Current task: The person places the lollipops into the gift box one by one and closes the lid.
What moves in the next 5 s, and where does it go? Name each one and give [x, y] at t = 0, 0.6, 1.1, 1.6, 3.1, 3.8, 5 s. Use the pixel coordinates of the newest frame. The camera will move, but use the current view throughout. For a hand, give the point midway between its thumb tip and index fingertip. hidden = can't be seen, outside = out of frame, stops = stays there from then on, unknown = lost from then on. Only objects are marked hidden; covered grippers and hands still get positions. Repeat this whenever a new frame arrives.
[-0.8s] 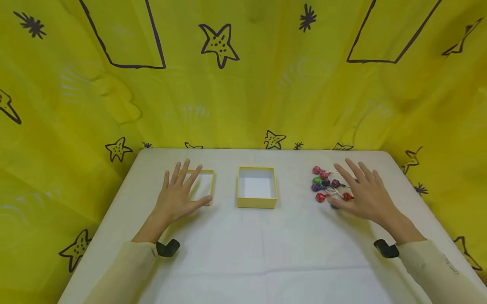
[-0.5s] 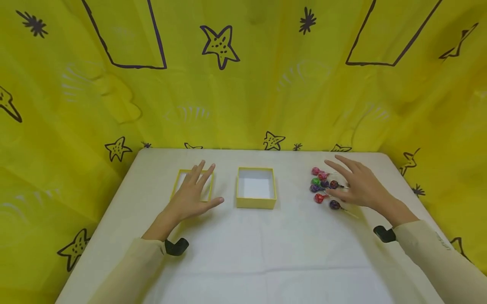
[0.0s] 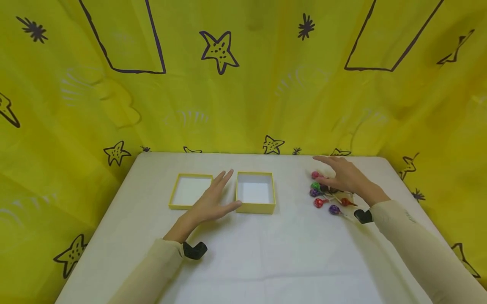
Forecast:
pink lollipop: [315, 175] [315, 175] [313, 174] [314, 174] [273, 164] [249, 187] [244, 198]
right hand: [320, 170] [317, 173] [316, 177] [316, 177] [277, 167] [252, 190] [248, 204]

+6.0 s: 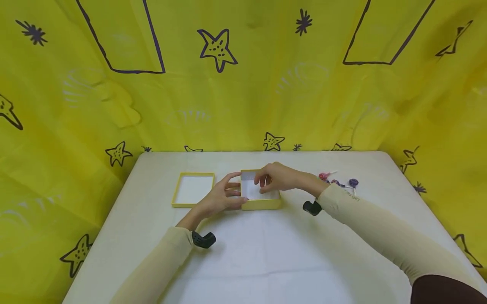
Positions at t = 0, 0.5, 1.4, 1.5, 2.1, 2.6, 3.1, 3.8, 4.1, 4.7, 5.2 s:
purple lollipop: [353, 182] [353, 182] [353, 182] [353, 182] [351, 182] [352, 181] [351, 182] [353, 178] [352, 172] [340, 159] [321, 155]
right hand: [262, 190] [295, 174] [340, 171] [343, 171] [355, 179] [356, 184] [356, 184] [356, 181] [356, 175] [344, 162] [324, 158]

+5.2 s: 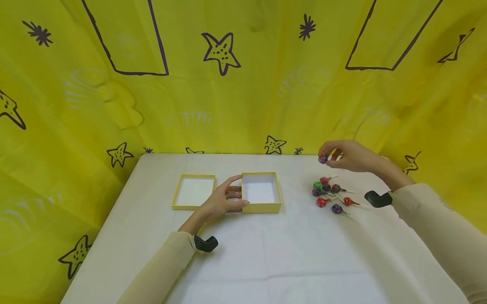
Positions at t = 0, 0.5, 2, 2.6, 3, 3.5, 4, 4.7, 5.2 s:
purple lollipop: [323, 159] [297, 157] [252, 185] [248, 195] stops
right hand: [326, 162] [300, 159] [256, 189] [251, 198] [251, 200] [250, 201] [251, 201] [262, 189] [294, 174]

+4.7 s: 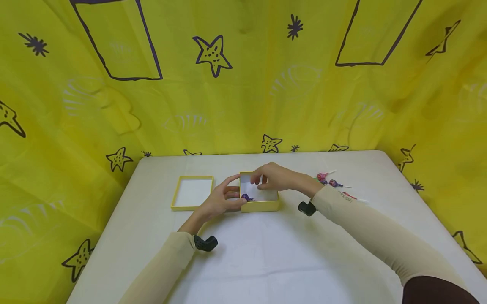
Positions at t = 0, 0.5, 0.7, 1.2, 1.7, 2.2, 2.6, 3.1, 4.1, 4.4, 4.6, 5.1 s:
dark purple and pink lollipop: [333, 183] [333, 183] [333, 183] [333, 183] [333, 183] [331, 183] [330, 183] [330, 183] [334, 168] [327, 157] [318, 154] [289, 151]
right hand: [259, 187] [289, 171] [302, 169] [322, 171] [331, 175] [334, 183] [334, 185] [334, 185] [337, 172] [330, 160] [322, 156] [293, 153]

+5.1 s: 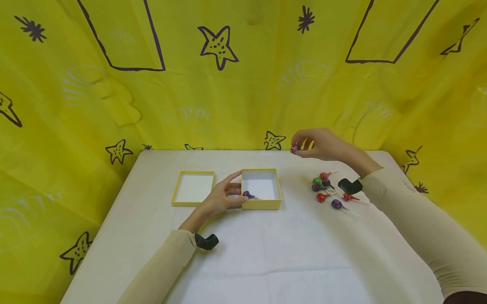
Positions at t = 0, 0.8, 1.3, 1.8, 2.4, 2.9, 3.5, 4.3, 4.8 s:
dark purple and pink lollipop: [294, 149] [254, 175] [248, 184] [246, 187] stops
right hand: [298, 151] [258, 175] [251, 185] [249, 187] [249, 188] [249, 188] [258, 181] [305, 173] [331, 177]

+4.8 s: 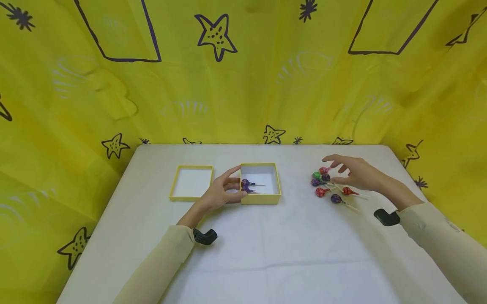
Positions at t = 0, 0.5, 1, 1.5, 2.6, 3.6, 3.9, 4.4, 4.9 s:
red lollipop: [347, 191] [347, 191] [346, 190] [346, 190] [347, 186] [313, 147] [293, 143] [260, 153] [251, 168]
right hand: [331, 172] [346, 186] [349, 193] [349, 194] [350, 191] [317, 150] [296, 146] [264, 155] [256, 169]

